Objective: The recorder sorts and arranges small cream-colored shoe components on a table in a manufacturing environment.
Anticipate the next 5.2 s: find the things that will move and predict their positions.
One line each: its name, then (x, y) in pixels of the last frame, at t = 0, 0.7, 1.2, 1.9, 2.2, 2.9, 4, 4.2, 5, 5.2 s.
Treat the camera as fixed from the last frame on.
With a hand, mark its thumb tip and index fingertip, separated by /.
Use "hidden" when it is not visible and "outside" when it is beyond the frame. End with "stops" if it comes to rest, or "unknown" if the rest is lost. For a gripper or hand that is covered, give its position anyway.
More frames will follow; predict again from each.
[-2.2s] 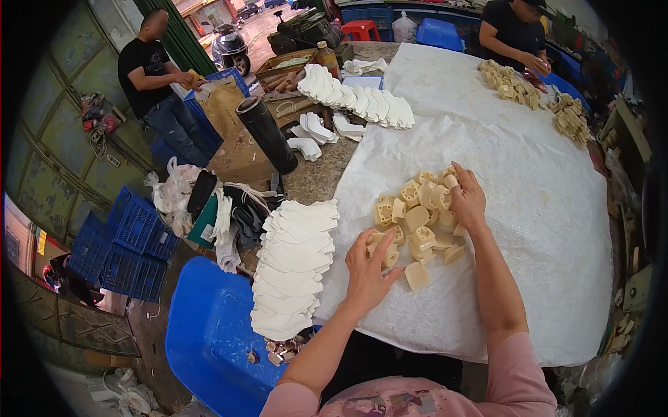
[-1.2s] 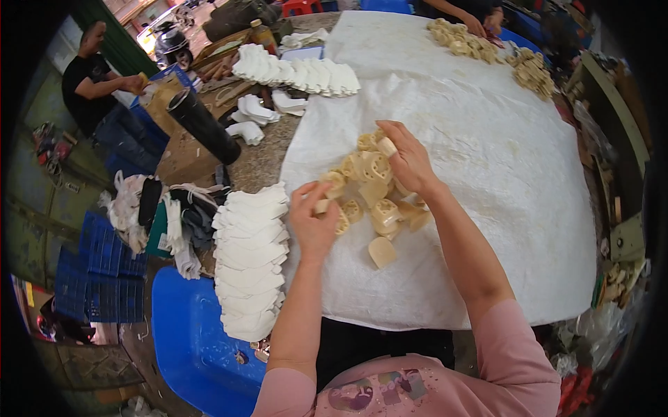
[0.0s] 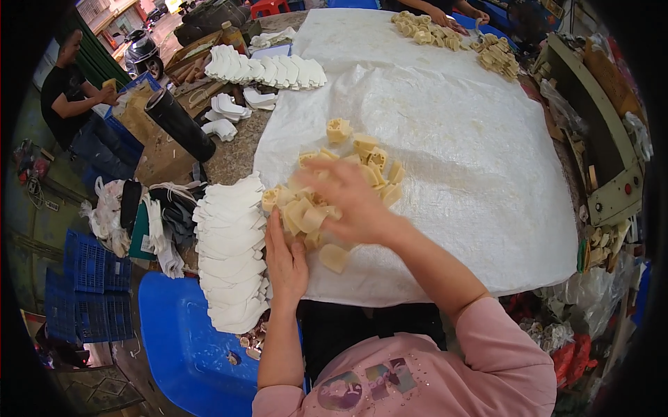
pile of cream plastic heel blocks: (332, 194) (332, 203) (332, 202) (335, 197) (332, 201) (333, 200) (322, 217) (320, 215) stops
fanned stack of white shoe cutouts: (232, 252) (230, 246) (215, 249) stops
left hand: (298, 238)/(274, 209) (272, 245)/(255, 210) (235, 240)/(233, 216) (305, 243)/(293, 210) (324, 249)/(297, 213) (322, 252)/(278, 219) (315, 257)/(287, 225) (315, 255)/(286, 224) (321, 258)/(273, 225) (323, 256)/(275, 224)
right hand: (321, 217)/(296, 180) (367, 162)/(360, 145) (371, 165)/(364, 143) (379, 156)/(378, 143) (400, 152)/(402, 144) (260, 238)/(242, 219) (331, 132)/(332, 132) (329, 112)/(333, 118) (330, 146)/(305, 126) (359, 144)/(337, 136)

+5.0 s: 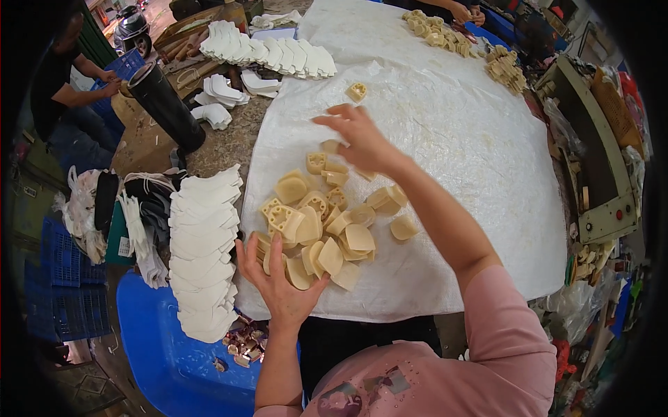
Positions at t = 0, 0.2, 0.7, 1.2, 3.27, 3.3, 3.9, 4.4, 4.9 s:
cream plastic heel block: (357, 92) (357, 92) (354, 108) (350, 127) hidden hidden hidden hidden hidden
left hand: (326, 270)/(277, 237) (328, 269)/(278, 235) (327, 270)/(280, 239) (328, 267)/(291, 235) (333, 267)/(294, 229) (333, 267)/(295, 229) (327, 266)/(287, 228) (329, 264)/(287, 231) (329, 266)/(259, 231)
right hand: (339, 146)/(312, 121) (365, 145)/(341, 134) (350, 100)/(349, 88) (348, 122)/(338, 117) (374, 183)/(366, 157) (379, 188)/(371, 164) (390, 161)/(383, 136) (424, 150)/(436, 127) (408, 187)/(397, 170)

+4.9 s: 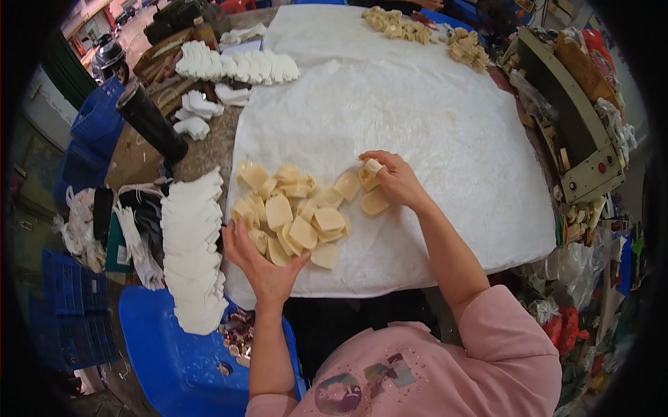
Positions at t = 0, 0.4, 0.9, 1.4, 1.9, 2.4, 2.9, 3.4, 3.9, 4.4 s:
pile of cream plastic heel blocks: (289, 212) (285, 216) (275, 217) (281, 219) (283, 219) (276, 213) (277, 214) (279, 218) (282, 217) (274, 216)
left hand: (308, 251)/(240, 222) (312, 252)/(246, 219) (298, 256)/(246, 212) (284, 258)/(242, 217) (297, 265)/(246, 222) (301, 266)/(257, 219) (308, 271)/(271, 226) (300, 268)/(256, 228) (294, 265)/(266, 238) (327, 261)/(309, 222)
right hand: (374, 169)/(362, 155) (314, 200)/(308, 179) (288, 229)/(276, 193) (312, 220)/(309, 192) (314, 241)/(313, 193) (297, 233)/(303, 189) (304, 247)/(313, 199) (332, 254)/(317, 226) (333, 250)/(318, 227) (321, 249)/(316, 229)

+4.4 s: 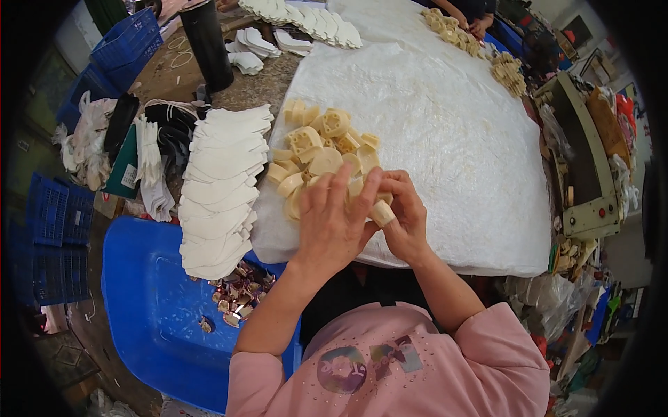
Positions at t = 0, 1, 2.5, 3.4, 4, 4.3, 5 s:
left hand: (369, 220)/(375, 173) (391, 219)/(364, 162) (332, 219)/(322, 183) (340, 224)/(337, 190) (394, 243)/(412, 223) (391, 233)/(407, 210) (398, 241)/(410, 219)
right hand: (371, 205)/(374, 184) (376, 200)/(364, 170) (380, 213)/(385, 185) (380, 215)/(390, 188) (438, 209)/(444, 189) (438, 219)/(440, 197) (433, 240)/(429, 219)

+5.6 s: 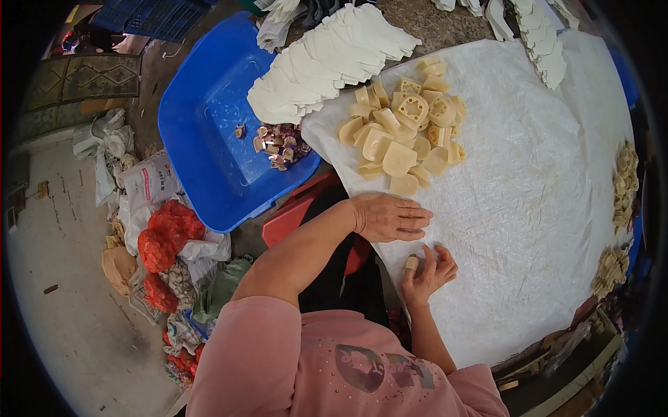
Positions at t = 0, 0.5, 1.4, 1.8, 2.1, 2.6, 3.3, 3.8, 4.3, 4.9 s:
left hand: (401, 234)/(420, 233) (402, 235)/(421, 233) (402, 235)/(419, 232) (397, 236)/(414, 229) (400, 250)/(420, 244) (380, 231)/(404, 232) (396, 208)/(419, 200) (400, 236)/(423, 228) (396, 227)/(421, 218) (396, 223)/(421, 216)
right hand: (414, 263)/(425, 247) (416, 263)/(425, 248) (418, 261)/(426, 247) (417, 257)/(427, 242) (419, 257)/(435, 247) (404, 232)/(420, 224) (405, 253)/(424, 246) (399, 263)/(417, 256) (397, 262)/(419, 254) (396, 258)/(422, 254)

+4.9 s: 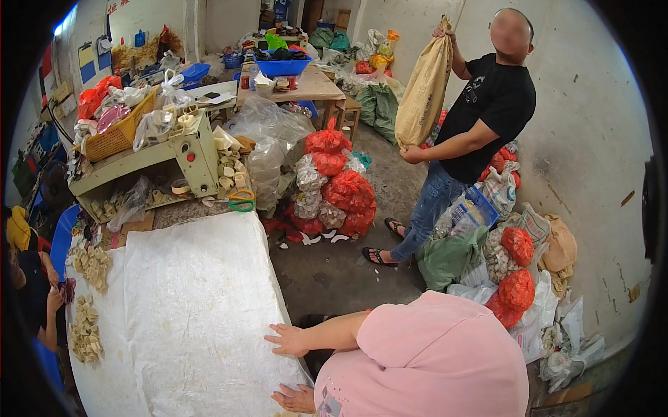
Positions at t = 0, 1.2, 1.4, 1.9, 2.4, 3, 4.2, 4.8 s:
left hand: (295, 384)/(277, 387) (303, 380)/(282, 381) (304, 381)/(284, 382) (312, 379)/(289, 379) (312, 374)/(289, 374) (309, 378)/(290, 379) outside outside
right hand: (295, 352)/(274, 351) (301, 348)/(278, 349) (301, 350)/(278, 349) (307, 346)/(283, 345) (302, 337)/(280, 339) (286, 337)/(275, 340) outside outside

